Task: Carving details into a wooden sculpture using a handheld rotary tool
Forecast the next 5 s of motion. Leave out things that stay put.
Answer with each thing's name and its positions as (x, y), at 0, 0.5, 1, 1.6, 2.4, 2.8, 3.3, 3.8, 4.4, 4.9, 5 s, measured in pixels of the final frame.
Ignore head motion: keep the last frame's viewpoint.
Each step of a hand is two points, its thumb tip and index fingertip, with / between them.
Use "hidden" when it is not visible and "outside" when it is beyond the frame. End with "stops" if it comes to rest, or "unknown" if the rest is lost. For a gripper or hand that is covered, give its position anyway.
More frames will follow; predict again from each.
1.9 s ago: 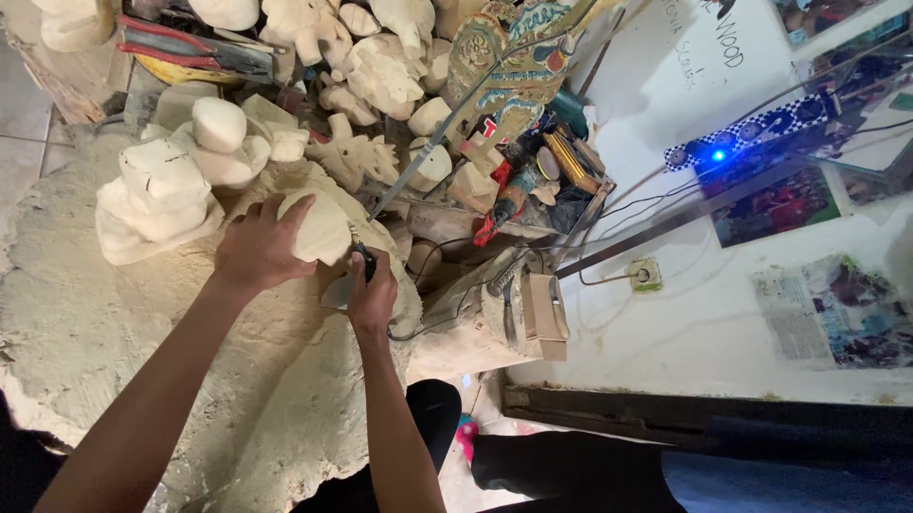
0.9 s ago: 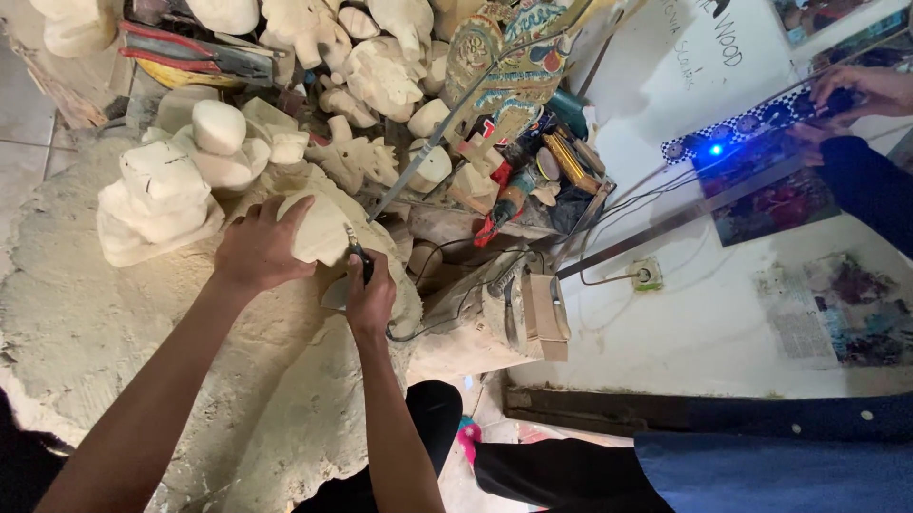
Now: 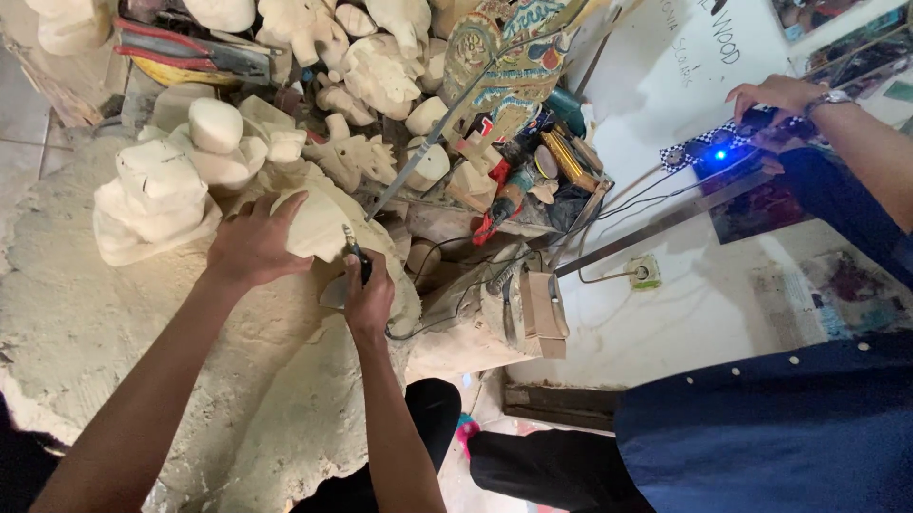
black handheld rotary tool: (359, 258) (344, 270) (359, 259) (355, 261) (343, 270) (351, 263) (339, 275) (367, 254) (341, 272) (366, 254) (368, 256)
left hand: (322, 256)/(304, 193) (321, 258)/(304, 195) (324, 257)/(309, 198) (310, 275)/(314, 202) (296, 275)/(312, 199) stops
right hand: (352, 258)/(360, 253) (332, 270)/(341, 264) (352, 256)/(358, 251) (347, 258)/(355, 253) (334, 265)/(341, 260) (344, 260)/(348, 255) (326, 270)/(335, 265) (365, 249)/(366, 243) (331, 266)/(340, 260) (365, 249)/(367, 243) (365, 250)/(367, 243)

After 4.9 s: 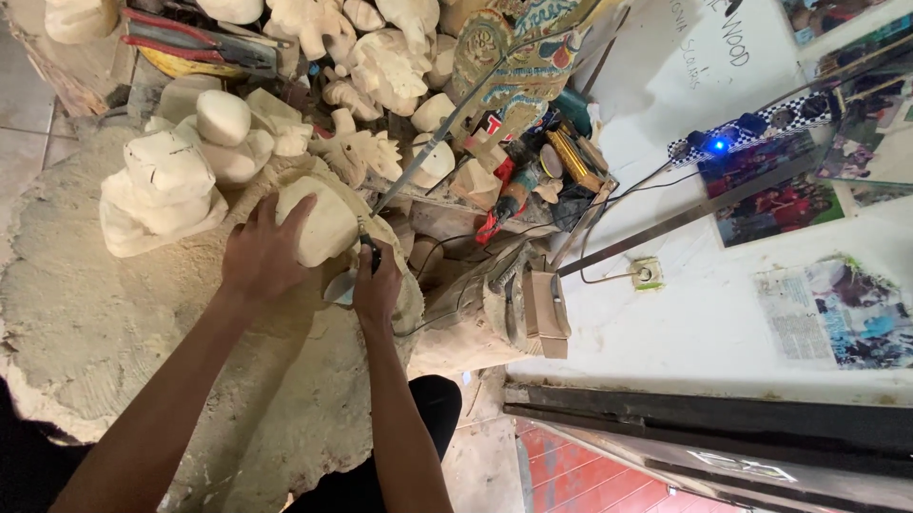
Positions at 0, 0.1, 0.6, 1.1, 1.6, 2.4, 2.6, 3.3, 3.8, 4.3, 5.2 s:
black handheld rotary tool: (371, 251) (373, 253) (363, 255) (372, 252) (361, 254) (372, 250) (370, 252) (371, 249) (358, 258) (342, 275) (367, 256)
left hand: (306, 264)/(317, 195) (306, 267)/(319, 195) (308, 270)/(317, 196) (301, 268)/(312, 197) (309, 269)/(316, 195) (305, 267)/(310, 195) (305, 267)/(308, 196) (308, 265)/(308, 193) (306, 265)/(307, 193) (303, 265)/(310, 195) (328, 268)/(296, 183)
right hand: (370, 245)/(371, 240) (370, 246)/(372, 239) (360, 252)/(363, 244) (368, 247)/(370, 241) (359, 252)/(363, 244) (367, 246)/(372, 241) (367, 247)/(371, 242) (366, 246)/(371, 240) (352, 257)/(357, 249) (330, 274)/(336, 266) (363, 251)/(366, 240)

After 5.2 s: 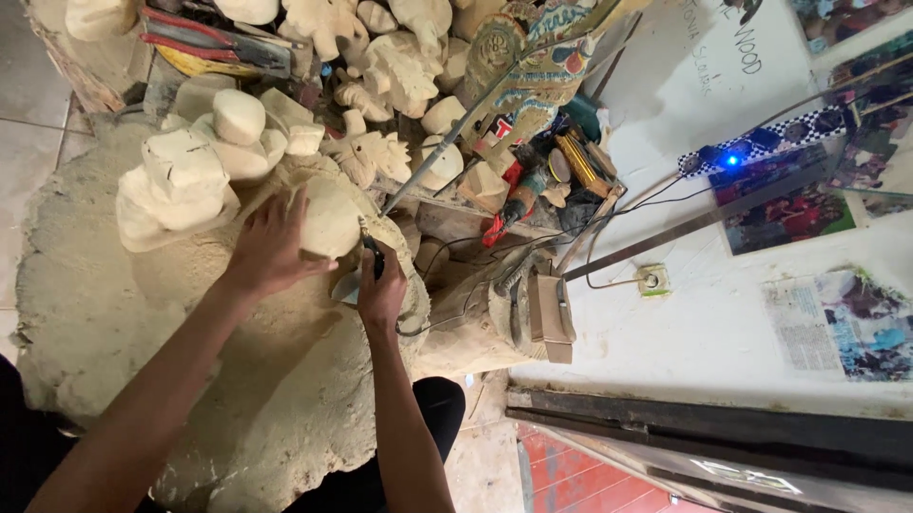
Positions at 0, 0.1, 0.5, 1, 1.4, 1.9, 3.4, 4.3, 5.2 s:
left hand: (337, 268)/(307, 182) (333, 253)/(296, 179) (343, 257)/(285, 174) (344, 254)/(301, 177) (351, 251)/(301, 174) (338, 253)/(317, 165) (338, 252)/(340, 182) stops
right hand: (371, 251)/(375, 240) (372, 251)/(375, 240) (360, 255)/(366, 246) (375, 249)/(378, 240) (372, 252)/(375, 242) (390, 248)/(391, 240) (376, 242)/(377, 238) stops

